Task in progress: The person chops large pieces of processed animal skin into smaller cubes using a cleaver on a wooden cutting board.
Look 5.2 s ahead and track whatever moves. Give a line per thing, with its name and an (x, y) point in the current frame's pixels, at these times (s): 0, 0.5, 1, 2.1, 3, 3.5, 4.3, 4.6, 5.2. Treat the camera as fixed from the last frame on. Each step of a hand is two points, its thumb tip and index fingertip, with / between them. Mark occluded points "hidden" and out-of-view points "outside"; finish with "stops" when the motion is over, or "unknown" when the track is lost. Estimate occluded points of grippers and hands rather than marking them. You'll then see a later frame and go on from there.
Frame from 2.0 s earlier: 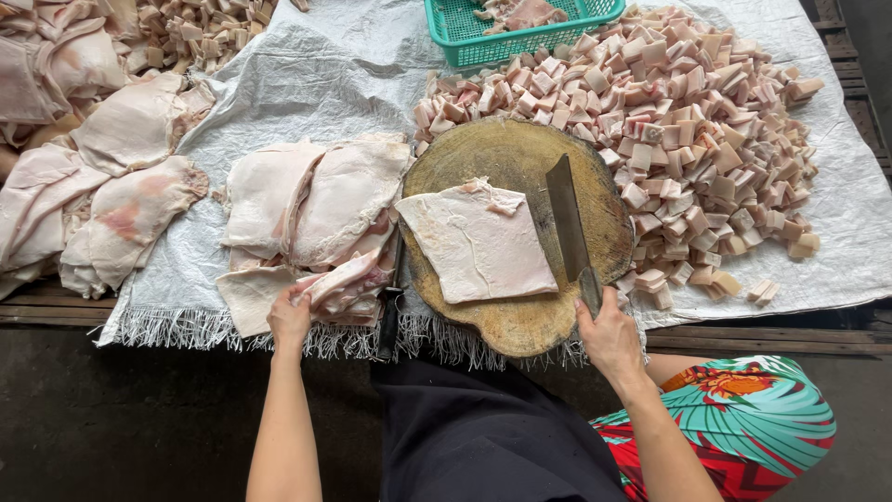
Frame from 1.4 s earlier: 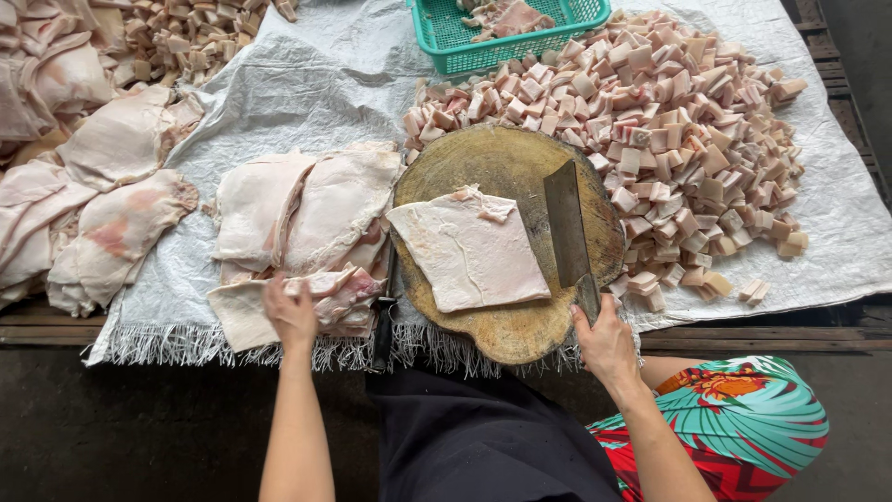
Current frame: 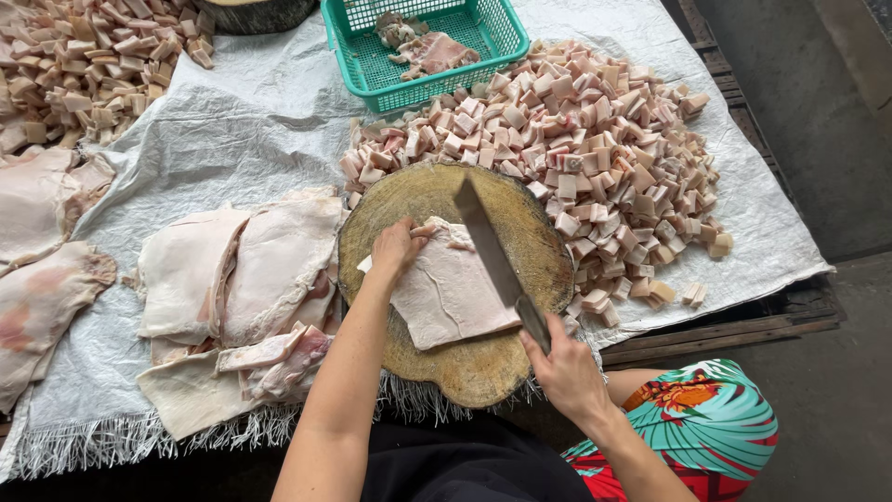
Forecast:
steel cleaver: (495, 259) (476, 257) (455, 192) (497, 285) (466, 244) (496, 157) (457, 222) (471, 310) (471, 313)
square slab of pale skin: (449, 286) (444, 286) (446, 289) (448, 299) (443, 284) (440, 287) (444, 301) (428, 312) (430, 315)
left hand: (428, 239)/(415, 229) (437, 242)/(429, 229) (436, 246)/(444, 237) (421, 292)/(437, 282) (409, 245)/(404, 236) (413, 250)/(406, 239) (418, 275)/(430, 266) (410, 308)/(418, 293) (409, 306)/(420, 295)
right hand: (525, 333)/(536, 320) (495, 318)/(513, 307) (477, 251)/(494, 245) (522, 356)/(542, 345) (496, 325)/(508, 321) (495, 303)/(515, 283) (487, 288)/(498, 292) (501, 378)/(518, 360) (500, 368)/(519, 358)

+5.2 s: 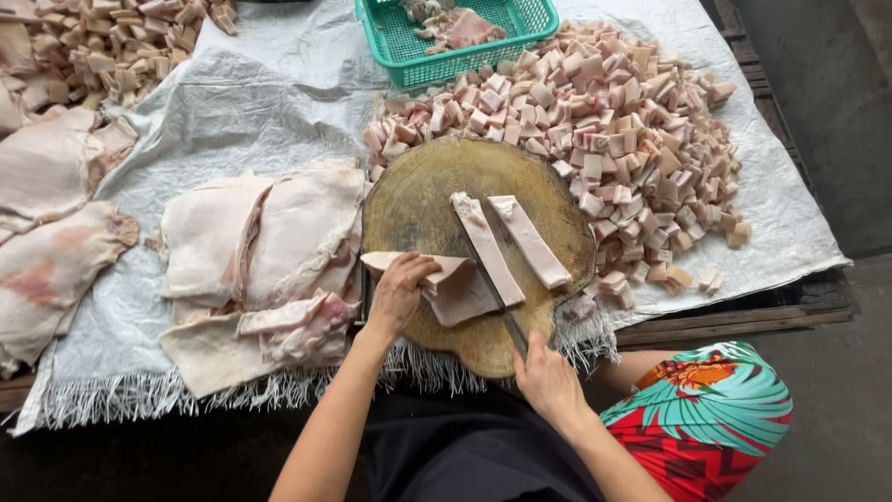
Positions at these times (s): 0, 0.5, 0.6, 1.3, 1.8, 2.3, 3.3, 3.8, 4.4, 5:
steel cleaver: (488, 286) (500, 254) (502, 252) (467, 239) (455, 236) (427, 177) (471, 263) (488, 266) (431, 234) (401, 180)
square slab of pale skin: (449, 286) (445, 267) (447, 259) (447, 263) (446, 260) (447, 274) (439, 283) (444, 258) (437, 251) (444, 264)
left hand: (427, 276)/(438, 266) (426, 230)/(438, 217) (433, 215)/(440, 199) (419, 225)/(409, 215) (425, 233)/(415, 218) (423, 242)/(429, 227) (388, 269)/(401, 256) (420, 228)/(405, 217) (395, 228)/(385, 219) (416, 238)/(411, 227)
right hand: (515, 340)/(533, 332) (529, 322)/(542, 311) (530, 322)/(545, 313) (497, 306)/(510, 295) (482, 303)/(499, 293) (457, 243)/(468, 234) (504, 334)/(523, 324) (519, 337)/(533, 329) (457, 289)/(472, 287) (432, 241)/(446, 235)

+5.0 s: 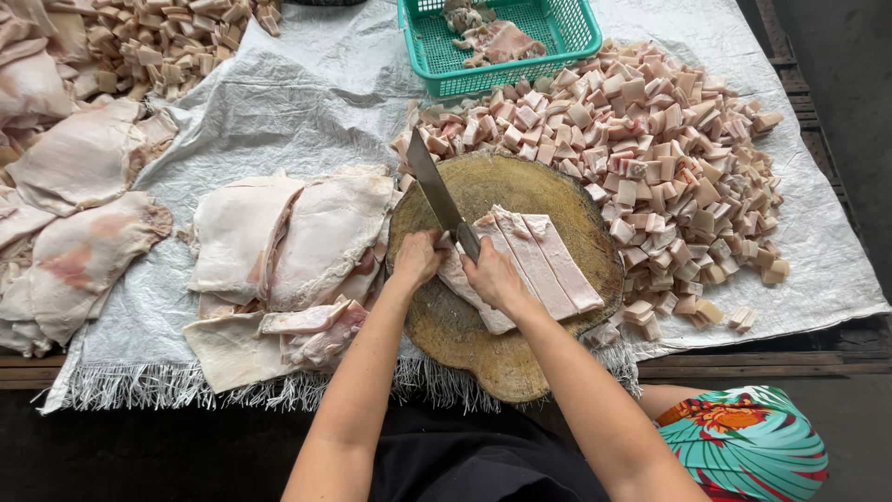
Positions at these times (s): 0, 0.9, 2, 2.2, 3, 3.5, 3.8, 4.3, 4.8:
steel cleaver: (439, 192) (482, 294) (515, 249) (567, 245) (542, 289) (618, 261) (623, 273) (571, 243) (619, 200)
square slab of pale skin: (477, 283) (515, 279) (515, 279) (515, 279) (497, 277) (467, 280) stops
tapered strip of pale skin: hidden (455, 289) (439, 315) (443, 306) (431, 280) (517, 207) (547, 252) stops
long strip of pale skin: (564, 262) (564, 262) (564, 262) (564, 262) (533, 274) (536, 301) stops
long strip of pale skin with ragged end: (535, 262) (535, 262) (535, 262) (535, 262) (513, 275) stops
left hand: (448, 251)/(444, 239) (428, 296)/(445, 277) (424, 327)/(432, 300) (425, 307)/(436, 284) (428, 250)/(427, 243) (509, 216)/(507, 183) (517, 250)/(505, 230) (506, 254)/(499, 243) (522, 253)/(516, 244)
right hand: (465, 257)/(479, 251) (512, 366)/(529, 356) (551, 344)/(557, 336) (593, 334)/(605, 327) (561, 356)/(577, 343) (615, 342)/(626, 333) (619, 349)/(629, 346) (583, 305)/(600, 309) (623, 302)/(634, 295)

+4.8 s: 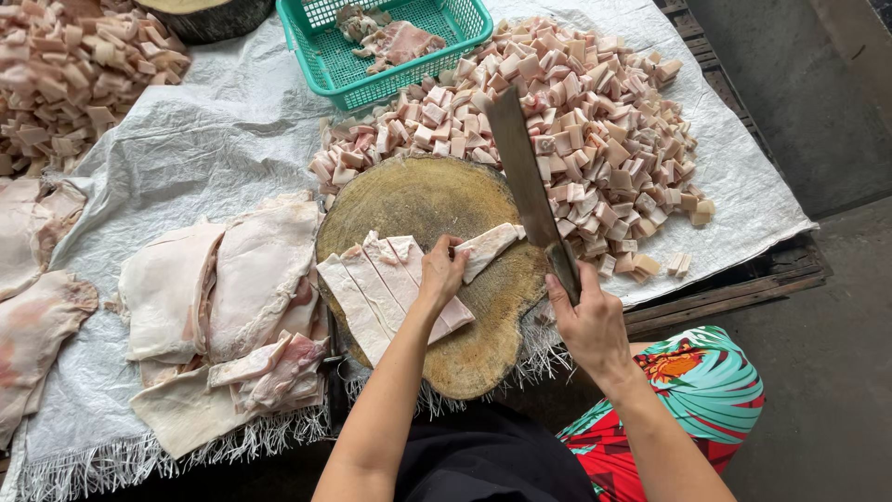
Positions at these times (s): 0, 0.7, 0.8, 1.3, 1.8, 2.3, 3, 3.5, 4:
steel cleaver: (527, 184) (533, 186) (537, 157) (525, 230) (492, 246) (522, 220) (498, 230) (528, 241) (525, 266)
left hand: (464, 250)/(457, 243) (471, 250)/(466, 242) (472, 250)/(467, 242) (472, 249)/(467, 242) (472, 251)/(463, 243) (469, 260)/(475, 244) (477, 265)/(469, 252) (469, 258)/(459, 230) (474, 254)/(471, 253)
right hand: (550, 281)/(562, 272) (554, 283)/(569, 277) (554, 281)/(568, 275) (545, 298)/(557, 293) (518, 311)/(537, 307) (544, 300)/(552, 293) (525, 299)/(536, 302) (549, 322)/(561, 317) (542, 341)/(559, 336)

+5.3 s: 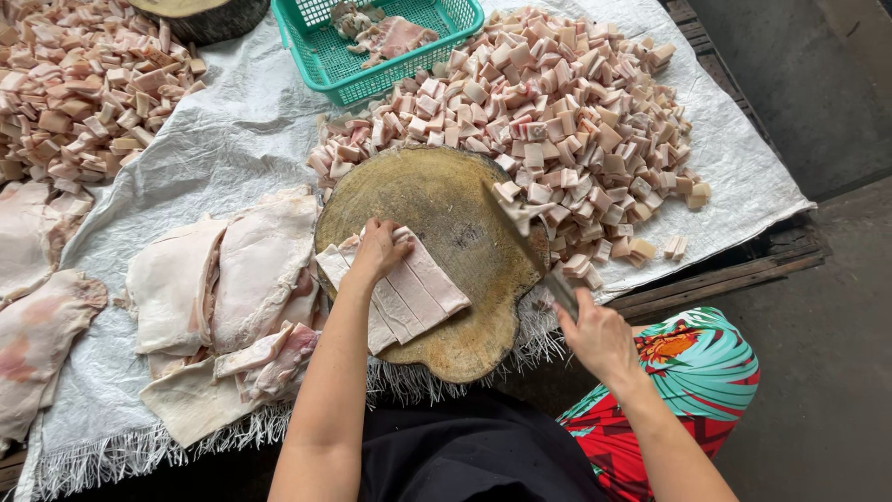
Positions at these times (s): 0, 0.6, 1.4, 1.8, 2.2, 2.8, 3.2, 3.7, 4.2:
steel cleaver: (527, 244) (546, 234) (525, 194) (525, 202) (500, 236) (508, 190) (513, 206) (493, 234) (491, 210)
long strip of pale skin: (433, 272) (482, 227) (477, 254) (468, 256) (470, 254) (478, 249) (474, 251) (477, 254) (485, 254)
left hand: (410, 245)/(396, 229) (456, 223)/(466, 201) (441, 270)/(432, 268) (441, 267)/(434, 265) (448, 264)/(439, 260) (455, 256)/(450, 256) (459, 257)/(453, 253) (460, 259)/(454, 257) (472, 256)/(468, 253)
right hand: (559, 306)/(577, 302) (559, 307)/(577, 302) (539, 295)/(558, 284) (548, 277)/(560, 277) (526, 297)/(545, 288) (530, 285)/(547, 281) (541, 284)/(552, 276) (522, 303)/(538, 302) (520, 298)/(536, 292)

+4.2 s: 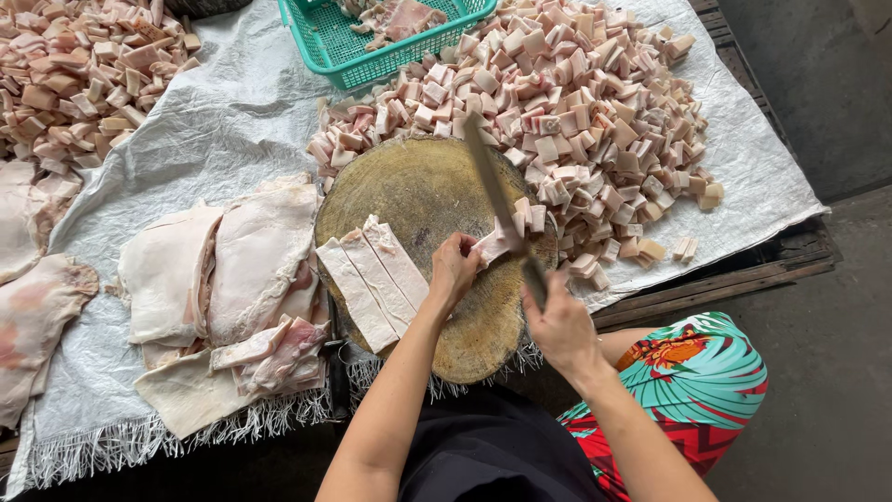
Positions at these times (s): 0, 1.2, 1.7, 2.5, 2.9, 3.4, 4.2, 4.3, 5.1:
steel cleaver: (499, 202) (503, 228) (531, 223) (546, 227) (543, 228) (534, 158) (502, 220) (504, 238) (509, 229)
long strip of pale skin with ragged end: (400, 264) (400, 264) (410, 276) (491, 263) (486, 259) (466, 263) (470, 261) (471, 263) (465, 267)
left hand: (476, 247)/(471, 244) (443, 242)/(438, 212) (390, 245)/(369, 226) (462, 237)/(453, 220) (452, 268)/(444, 271) (428, 279)/(420, 270) (440, 272)/(431, 269) stops
right hand: (527, 294)/(542, 287) (543, 316)/(552, 308) (564, 291)/(583, 287) (558, 300)/(575, 302) (554, 303)/(569, 305) (552, 300)/(570, 285) (528, 301)/(547, 290) (528, 302)/(548, 291) (540, 299)/(550, 299)

